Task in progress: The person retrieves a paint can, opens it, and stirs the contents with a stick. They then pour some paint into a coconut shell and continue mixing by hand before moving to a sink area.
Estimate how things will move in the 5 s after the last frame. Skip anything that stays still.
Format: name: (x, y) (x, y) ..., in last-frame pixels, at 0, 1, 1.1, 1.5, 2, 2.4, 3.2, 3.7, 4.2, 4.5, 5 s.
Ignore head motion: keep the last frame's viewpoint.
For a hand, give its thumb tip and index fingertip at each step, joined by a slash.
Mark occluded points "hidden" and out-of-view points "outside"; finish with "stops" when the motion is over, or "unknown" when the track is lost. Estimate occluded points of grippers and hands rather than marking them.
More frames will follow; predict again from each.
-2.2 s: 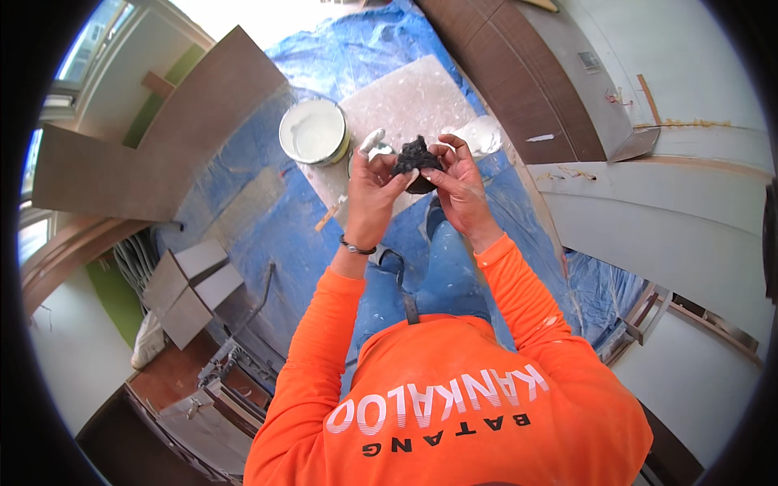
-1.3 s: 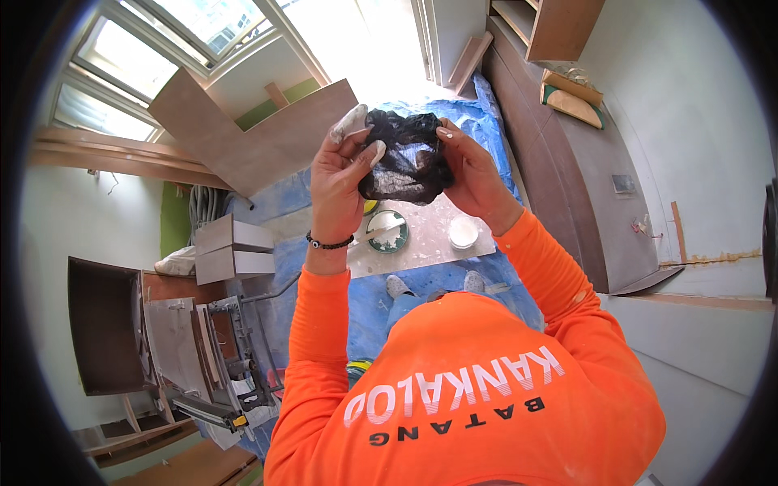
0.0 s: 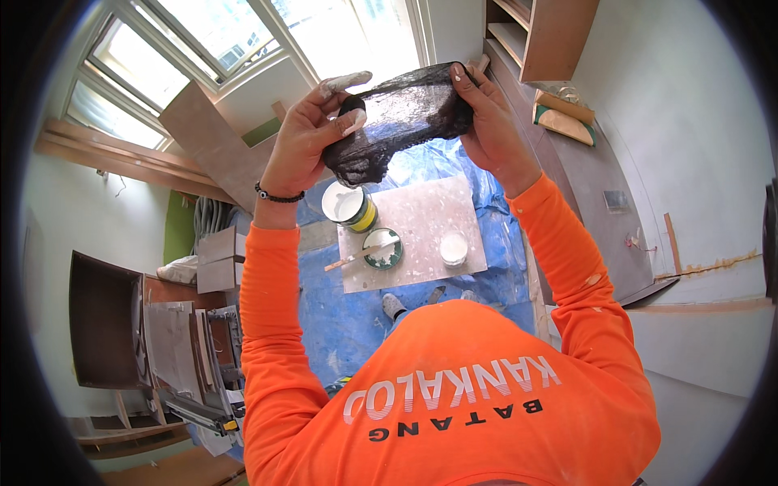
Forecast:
black mesh straining cloth: (399, 119) (465, 180) (468, 193) (459, 235) (456, 251) stops
left hand: (357, 110)/(363, 79) (429, 178)/(433, 165) (431, 196)/(434, 192) (429, 226)/(433, 225) (437, 236)/(439, 235) (436, 244)/(438, 247) (446, 278)/(442, 262) (443, 271)/(430, 248) (325, 213)/(318, 219) (336, 218)/(337, 220) (316, 196)/(315, 201)
right hand: (458, 71)/(445, 75) (508, 153)/(505, 151) (506, 167)/(504, 165) (496, 216)/(496, 214) (477, 241)/(480, 242) (476, 248)/(482, 247) (450, 260)/(450, 233) (450, 272)/(452, 229) (458, 278)/(461, 229) (460, 280)/(468, 228) (457, 282)/(476, 222)

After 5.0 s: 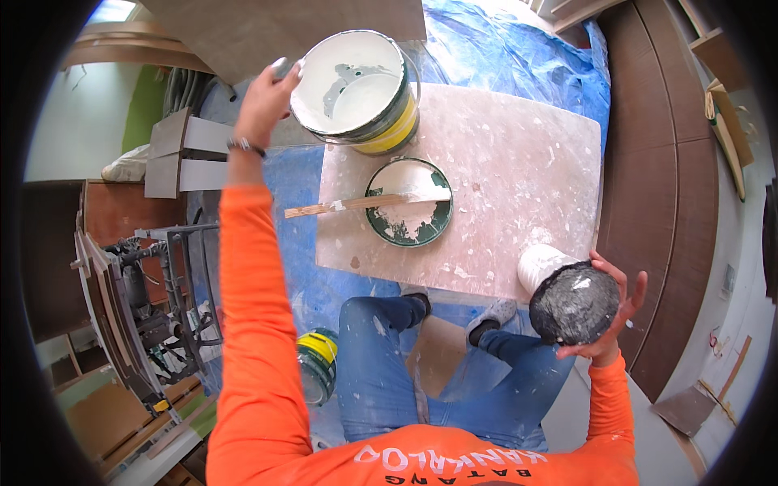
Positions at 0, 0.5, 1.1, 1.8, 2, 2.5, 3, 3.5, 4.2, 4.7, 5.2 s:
black mesh straining cloth: (574, 304) (577, 301) (583, 302) (585, 289) (585, 275) stops
green paint bucket with yellow label: (357, 92) (361, 87) (369, 65) (486, 61) (554, 90) (628, 184) (627, 224) (618, 244) (620, 247) (617, 251) (617, 257)
white ribbed plastic container: (545, 272) (531, 297) (543, 328) (552, 356) (548, 345) stops
left hand: (292, 60)/(294, 70) (322, 98)/(326, 98) (326, 71)/(338, 74) (447, 29)/outside (535, 63)/outside (635, 168)/(687, 159) (662, 237)/(682, 223) (668, 273)/(683, 257) (682, 278)/(688, 246) (687, 282)/(690, 256) (687, 290)/(694, 260)
right hand: (547, 362)/(645, 271) (552, 353)/(657, 263) (553, 344)/(625, 253) (552, 314)/(624, 252) (550, 300)/(618, 241) (549, 297)/(621, 241) (550, 302)/(620, 241) (548, 313)/(620, 235) (550, 301)/(622, 238) (552, 293)/(613, 239) (551, 301)/(612, 243)

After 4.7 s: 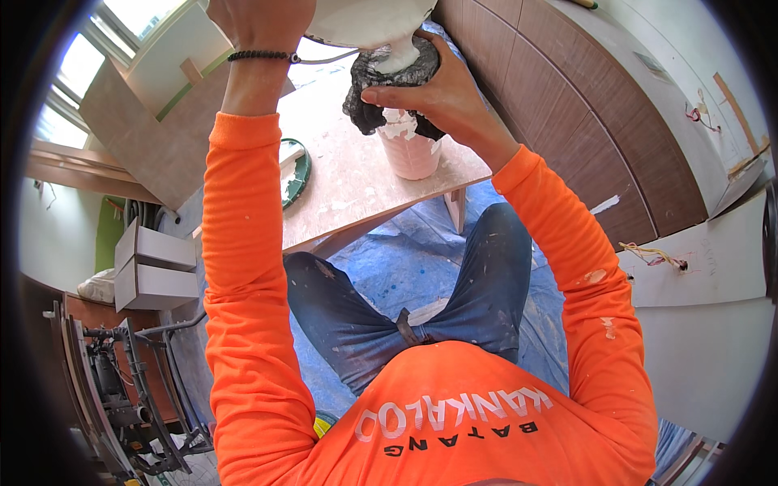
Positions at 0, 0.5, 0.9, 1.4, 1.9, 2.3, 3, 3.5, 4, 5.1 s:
green paint bucket with yellow label: (367, 17) (368, 17) (368, 17) (356, 18) (332, 32) (330, 46) (341, 96) (315, 77) stops
left hand: outside outside outside outside outside (258, 10)/(254, 17) (270, 60)/(269, 66) (350, 95)/(329, 62) (346, 89)/(322, 47) (337, 166)/(320, 138)
right hand: (369, 99)/(402, 40) (369, 101)/(402, 41) (367, 102)/(400, 44) (369, 102)/(405, 32) (370, 97)/(409, 35) (371, 101)/(407, 34) (375, 74)/(404, 26) (370, 102)/(411, 33) (364, 107)/(410, 33) (366, 100)/(405, 41)

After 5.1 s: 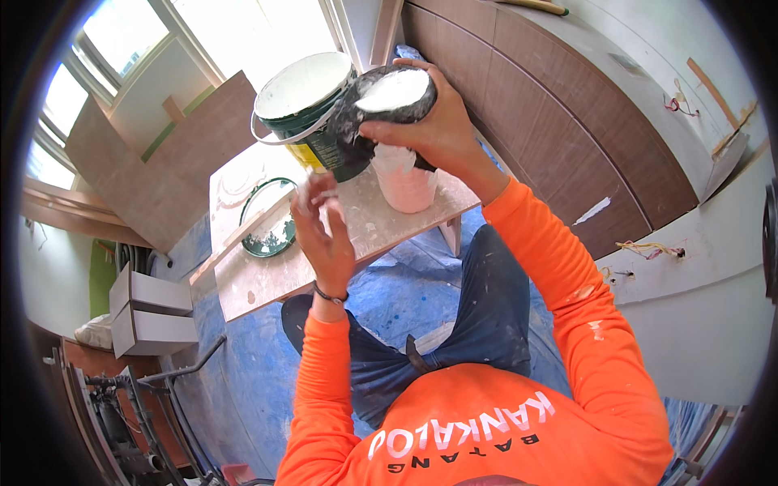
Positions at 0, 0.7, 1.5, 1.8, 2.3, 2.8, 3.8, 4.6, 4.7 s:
black mesh straining cloth: (384, 104) (386, 103) (396, 116) (440, 123) (443, 98) (403, 105) (400, 109) (398, 107) (392, 107)
wooden stirring stick: (242, 234) (242, 234) (242, 234) (242, 234) (242, 234) (242, 234) (247, 232) (125, 110) (174, 58)
white ribbed plastic container: (405, 177) (399, 178) (400, 171) (409, 168) (418, 150) (401, 175) (406, 180) (411, 179) (405, 181)
left hand: (336, 205)/(315, 177) (405, 260)/(383, 240) (406, 271)/(376, 246) (405, 282)/(368, 257) (396, 274)/(362, 253) (302, 225)/(279, 213) (213, 244)/(228, 252) (106, 121)/(105, 114) (171, 50)/(161, 49)
right hand: (363, 135)/(394, 70) (365, 136)/(398, 68) (387, 90)/(387, 71) (386, 72)/(381, 69) (396, 49)/(387, 45) (393, 121)/(404, 64) (382, 131)/(401, 70) (380, 135)/(401, 71) (378, 135)/(398, 69)

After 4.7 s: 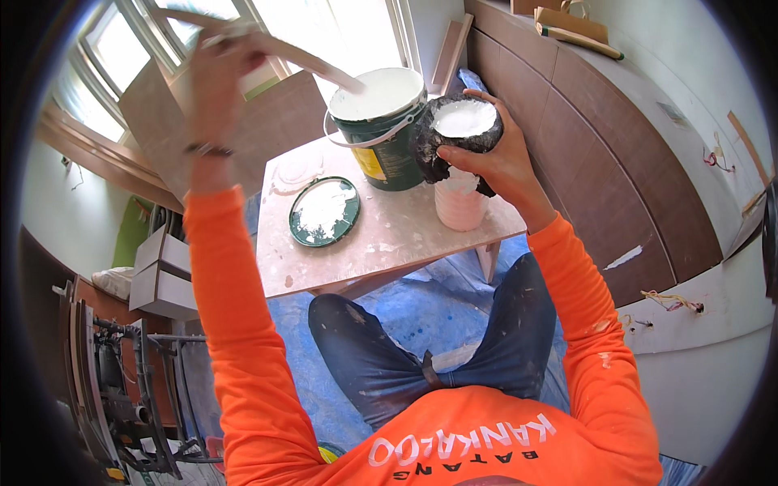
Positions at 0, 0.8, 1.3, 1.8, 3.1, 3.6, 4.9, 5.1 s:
wooden stirring stick: (261, 44) (385, 59) (371, 61) (382, 52) (365, 66) (375, 73) (253, 158) (235, 143)
left hand: (259, 36)/(247, 32) (397, 79)/(374, 66) (385, 76)/(366, 71) (394, 79)/(381, 73) (378, 72)/(372, 64) (370, 57)/(367, 59) (248, 185)/(244, 171) (233, 164)/(230, 145)

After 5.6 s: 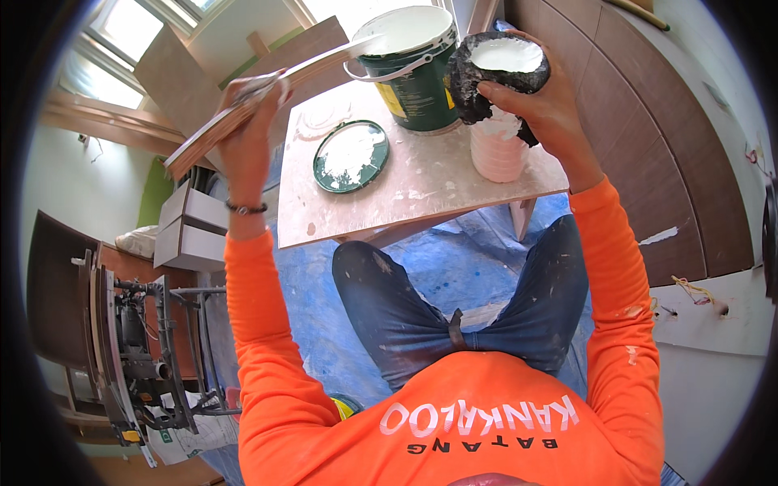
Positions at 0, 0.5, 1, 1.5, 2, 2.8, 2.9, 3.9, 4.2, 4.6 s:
black mesh straining cloth: (500, 68) (497, 67) (499, 68) (495, 66) (487, 84) (505, 74) (503, 70) (502, 69) (494, 69) (490, 69)
green paint bucket with yellow label: (411, 70) (411, 70) (411, 70) (411, 70) (411, 70) (411, 70) (411, 70) (412, 70) (401, 70) (382, 13)
wooden stirring stick: (267, 87) (279, 75) (252, 83) (264, 98) (265, 113) (303, 181) (302, 181) (336, 152) stops
left hand: (272, 84)/(266, 81) (300, 49)/(294, 53) (249, 70)/(242, 74) (257, 73)/(248, 74) (252, 78)/(250, 81) (272, 187)/(283, 184) (275, 189)/(289, 187) (374, 46)/(380, 55) (351, 43)/(349, 49) outside
right hand: (481, 88)/(502, 42) (478, 88)/(500, 40) (479, 87)/(501, 39) (480, 84)/(499, 36) (479, 69)/(494, 34) (494, 81)/(495, 44) (494, 83)/(496, 46) (484, 89)/(505, 38) (476, 90)/(499, 38) (473, 93)/(496, 39)

